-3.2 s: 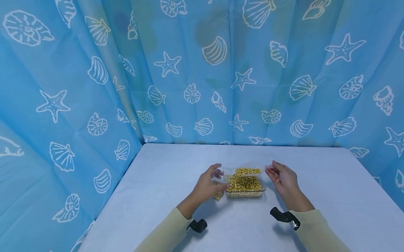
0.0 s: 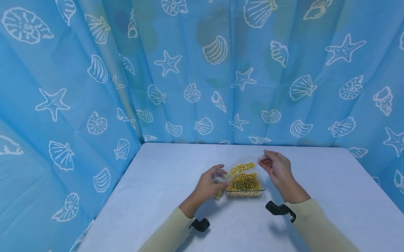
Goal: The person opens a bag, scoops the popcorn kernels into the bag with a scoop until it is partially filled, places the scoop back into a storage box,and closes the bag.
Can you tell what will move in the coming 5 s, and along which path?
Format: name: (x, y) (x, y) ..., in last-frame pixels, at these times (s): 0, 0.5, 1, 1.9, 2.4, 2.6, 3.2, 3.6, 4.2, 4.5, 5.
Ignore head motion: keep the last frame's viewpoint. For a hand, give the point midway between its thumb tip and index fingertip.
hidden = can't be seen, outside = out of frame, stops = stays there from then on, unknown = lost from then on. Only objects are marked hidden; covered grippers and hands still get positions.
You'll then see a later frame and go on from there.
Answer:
clear plastic scoop: (242, 165) (243, 165) (242, 166) (243, 166) (242, 167) (242, 166) (241, 164) (239, 164) (240, 164) (249, 164) (252, 167)
left hand: (231, 171) (230, 171) (230, 171) (231, 172) (231, 172) (230, 172) (228, 169) (227, 168) (225, 168) (223, 165) (221, 164)

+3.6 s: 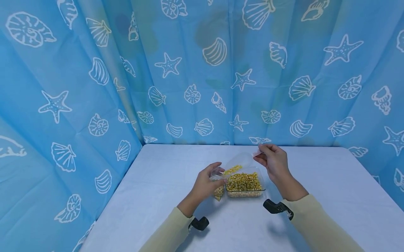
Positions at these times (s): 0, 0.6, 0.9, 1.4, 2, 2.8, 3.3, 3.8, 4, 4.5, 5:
clear plastic scoop: (239, 164) (240, 164) (249, 164) (253, 167) (248, 169) (245, 170) (246, 173) stops
right hand: (260, 144) (261, 145) (270, 144) (272, 148) (264, 151) (257, 148) (256, 153) (257, 155) (257, 156) (257, 158) (258, 159)

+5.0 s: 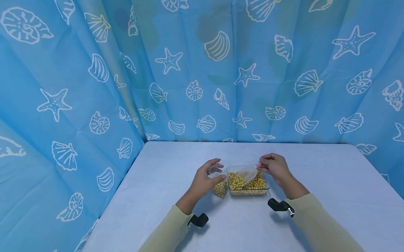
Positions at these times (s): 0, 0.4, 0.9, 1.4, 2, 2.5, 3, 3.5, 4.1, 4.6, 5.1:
clear plastic scoop: (247, 174) (245, 176) (244, 176) (245, 175) (248, 172) (252, 167) (250, 161) (243, 159) (238, 159) (235, 159) (234, 158)
right hand: (261, 157) (260, 158) (261, 159) (268, 160) (274, 161) (276, 154) (275, 148) (267, 147) (261, 146) (259, 145) (256, 144)

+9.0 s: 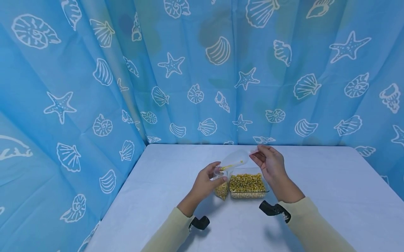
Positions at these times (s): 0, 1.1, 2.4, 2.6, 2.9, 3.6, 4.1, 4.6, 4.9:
clear plastic scoop: (235, 160) (235, 159) (259, 174) (261, 175) (263, 176) (260, 179) (254, 181) stops
right hand: (259, 144) (257, 141) (280, 149) (279, 148) (275, 149) (272, 155) (272, 163) (274, 167) (275, 169)

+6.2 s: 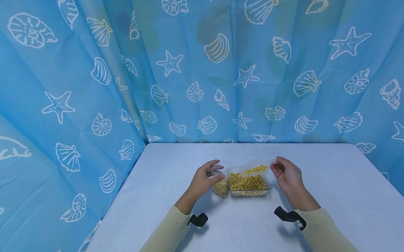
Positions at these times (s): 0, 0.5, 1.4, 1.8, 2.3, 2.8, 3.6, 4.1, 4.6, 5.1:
clear plastic scoop: (255, 168) (252, 161) (243, 159) (239, 159) (237, 160) (235, 161) (235, 161) (236, 161) (236, 161) (245, 160)
right hand: (279, 154) (275, 146) (265, 144) (260, 142) (257, 143) (256, 143) (256, 142) (258, 143) (258, 141) (268, 141)

